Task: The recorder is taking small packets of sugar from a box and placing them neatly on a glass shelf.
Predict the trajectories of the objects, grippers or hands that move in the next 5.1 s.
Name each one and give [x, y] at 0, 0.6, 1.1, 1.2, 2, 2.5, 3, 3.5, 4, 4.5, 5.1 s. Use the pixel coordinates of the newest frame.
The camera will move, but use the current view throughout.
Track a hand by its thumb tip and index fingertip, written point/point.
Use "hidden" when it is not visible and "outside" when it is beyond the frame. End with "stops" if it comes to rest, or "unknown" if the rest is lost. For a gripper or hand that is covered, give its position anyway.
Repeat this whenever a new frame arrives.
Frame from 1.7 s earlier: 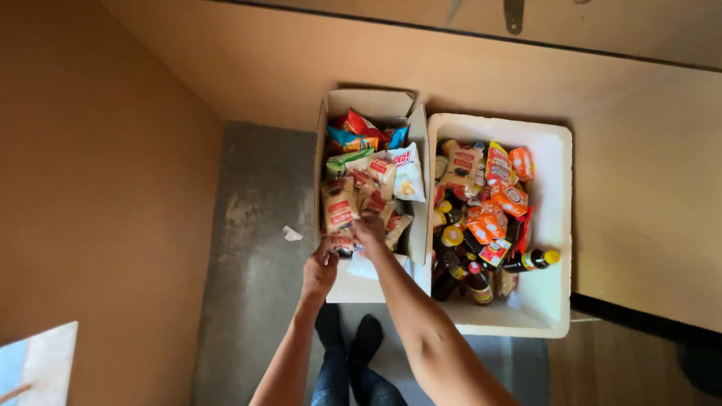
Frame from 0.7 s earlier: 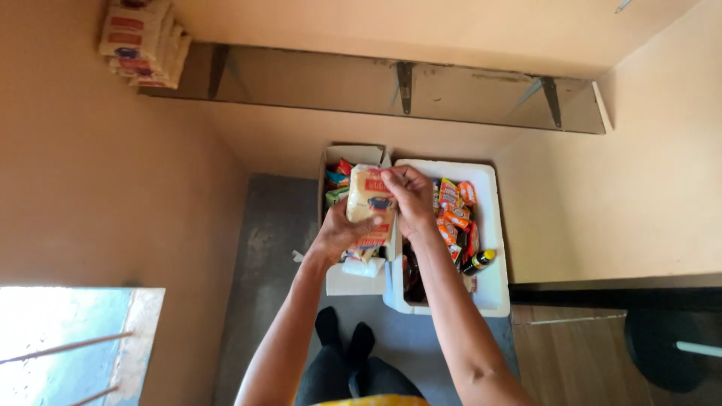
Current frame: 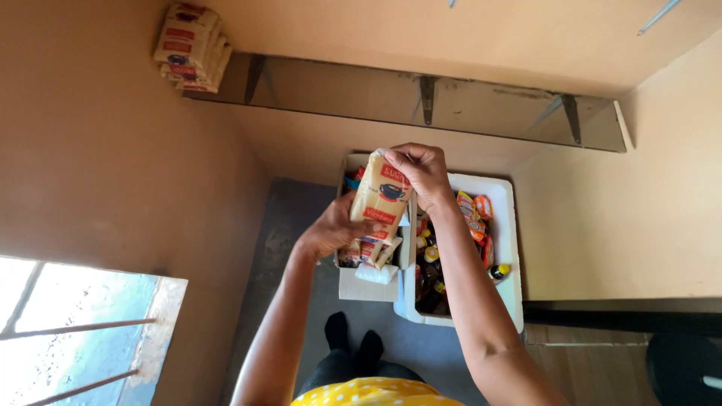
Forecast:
sugar packet with red label: [381, 197] [373, 161] [366, 172] [365, 172] [374, 160] [383, 164] [376, 174] [351, 146] [313, 120] [264, 85] [250, 83]
left hand: [382, 230]/[377, 202] [370, 181]/[364, 165] [352, 140]/[350, 137] [349, 139]/[348, 136] [376, 191]/[370, 166] [379, 193]/[378, 166] [381, 188]/[382, 169] [370, 185]/[338, 148] [294, 140]/[284, 118] [248, 100]/[237, 77] [265, 127]/[246, 95]
right hand: [388, 155]/[386, 156] [391, 174]/[384, 162] [389, 183]/[385, 176] [389, 189]/[387, 175] [394, 185]/[387, 177] [393, 172]/[390, 166] [397, 146]/[392, 140] [356, 176]/[356, 156] [316, 126]/[314, 112] [270, 90]/[266, 56] [254, 90]/[246, 70]

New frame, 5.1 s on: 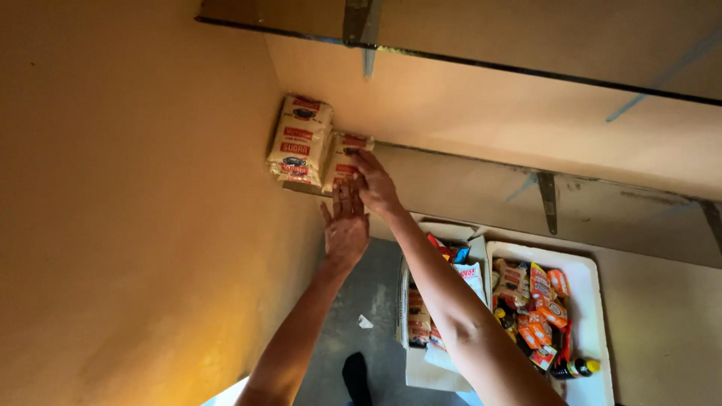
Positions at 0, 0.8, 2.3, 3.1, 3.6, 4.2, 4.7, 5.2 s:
sugar packet with red label: hidden hidden [432, 328] [519, 347] [532, 357] [529, 342] [513, 318] [537, 315]
left hand: [367, 217]/[352, 183] [404, 271]/[399, 242] [416, 334]/[403, 327] [523, 335]/[518, 324] [530, 331]/[528, 337] [536, 346]/[522, 313] [522, 339]/[518, 323] [523, 316]/[517, 303]
right hand: [356, 173]/[352, 153] [450, 236]/[447, 230] [438, 342]/[439, 341] [532, 336]/[525, 322] [560, 325]/[549, 321] [547, 331]/[528, 322] [534, 318]/[552, 291] [555, 325]/[533, 303]

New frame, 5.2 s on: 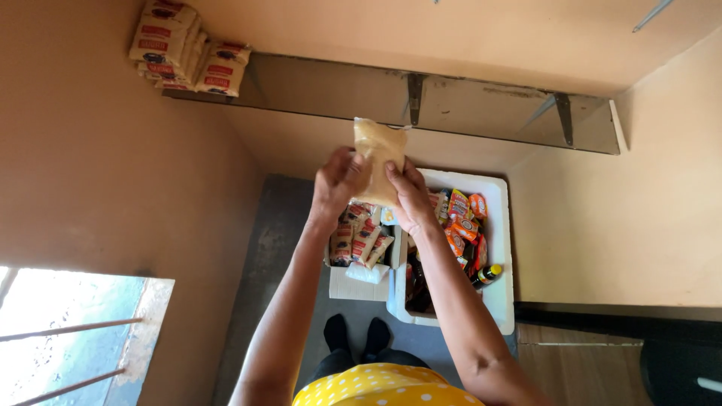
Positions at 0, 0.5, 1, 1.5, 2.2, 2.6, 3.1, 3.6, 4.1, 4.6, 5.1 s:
sugar packet with red label: [379, 161] [372, 180] [383, 187] [388, 172] [372, 160] [302, 139] [236, 72] [234, 59] [234, 69] [237, 69] [224, 68]
left hand: [361, 160]/[362, 154] [369, 161]/[364, 160] [377, 159]/[371, 160] [376, 153]/[353, 139] [373, 152]/[373, 139] [306, 146]/[281, 109] [241, 85]/[225, 43] [230, 76]/[219, 30] [242, 100]/[238, 72] [246, 109]/[239, 78] [270, 110]/[265, 75]
right hand: [390, 164]/[382, 156] [392, 167]/[384, 168] [398, 156]/[391, 159] [411, 140]/[403, 148] [385, 145]/[375, 142] [316, 153]/[304, 116] [247, 89]/[250, 51] [238, 75]/[261, 30] [253, 82]/[257, 49] [247, 64]/[258, 53] [282, 76]/[286, 51]

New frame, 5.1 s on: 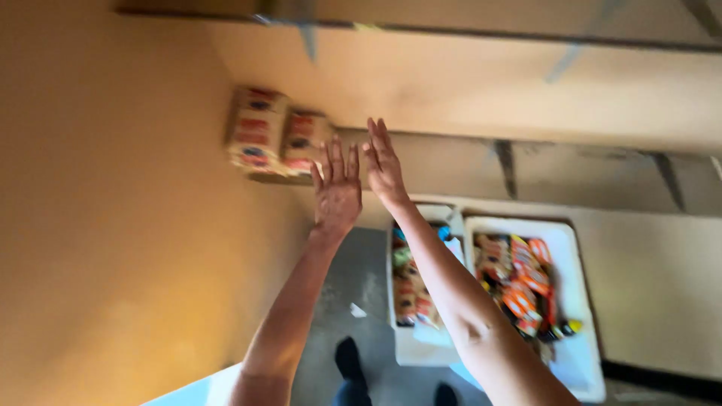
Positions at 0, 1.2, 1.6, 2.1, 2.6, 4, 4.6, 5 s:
sugar packet with red label: hidden [413, 283] [415, 289] [460, 292] [498, 287] [528, 273] [513, 270] [535, 253]
left hand: [353, 178]/[352, 145] [420, 310]/[412, 291] [415, 305]/[403, 288] [456, 280]/[453, 275] [489, 256]/[496, 265] [542, 271]/[516, 256] [506, 252]/[504, 248] [504, 250]/[503, 242]
right hand: [366, 144]/[371, 118] [411, 288]/[416, 282] [415, 294]/[420, 286] [467, 272]/[465, 265] [520, 251]/[514, 256] [559, 247]/[539, 238] [552, 244]/[550, 225] [536, 288]/[523, 254]

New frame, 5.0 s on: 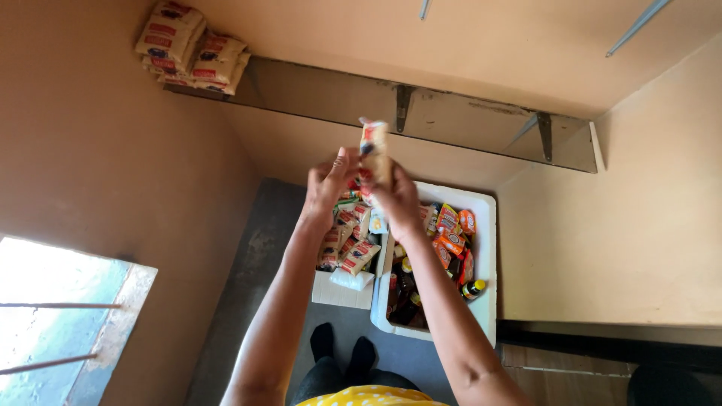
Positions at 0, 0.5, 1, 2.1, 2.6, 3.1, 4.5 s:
sugar packet with red label: [373, 160] [376, 154] [363, 164] [204, 63] [177, 20] [189, 30] hidden
left hand: [342, 152]/[357, 155] [365, 170]/[359, 161] [353, 161]/[347, 148] [236, 92]/[212, 56] [205, 49]/[195, 11] [214, 82]/[212, 50] [342, 238]/[337, 218]
right hand: [363, 184]/[367, 163] [379, 164]/[375, 155] [370, 155]/[363, 153] [247, 90]/[252, 75] [225, 48]/[229, 30] [241, 56]/[254, 31] [373, 216]/[374, 208]

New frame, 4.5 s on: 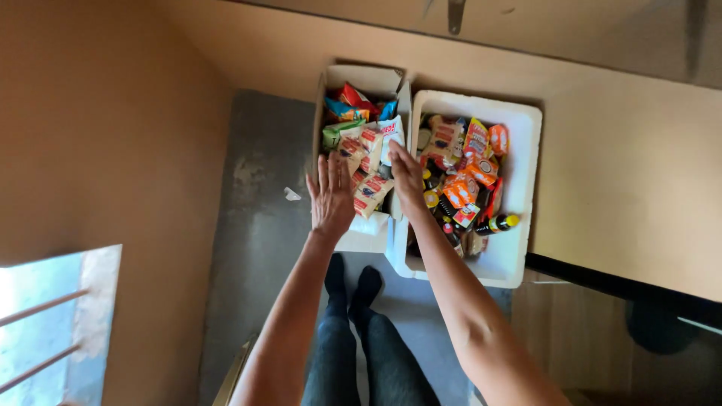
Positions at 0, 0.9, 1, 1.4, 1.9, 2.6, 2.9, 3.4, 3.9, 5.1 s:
sugar packet with red label: [371, 194] [365, 181] [367, 180] [379, 192] [420, 216] [422, 192] [415, 178] [413, 202] [414, 167] [273, 36]
left hand: [349, 188]/[341, 158] [358, 199]/[345, 181] [358, 190]/[344, 173] [375, 176]/[372, 166] [402, 145]/[393, 147] [382, 97]/[395, 102] [415, 134]/[397, 95] [395, 136]/[413, 135] [371, 98]/[360, 78] outside
right hand: [392, 153]/[391, 139] [368, 185]/[374, 189] [371, 185]/[378, 189] [389, 184]/[398, 166] [437, 143]/[434, 139] [446, 135]/[432, 125] [408, 138]/[416, 118] [441, 115]/[432, 107] [396, 174]/[398, 131] [322, 41]/[319, 18]

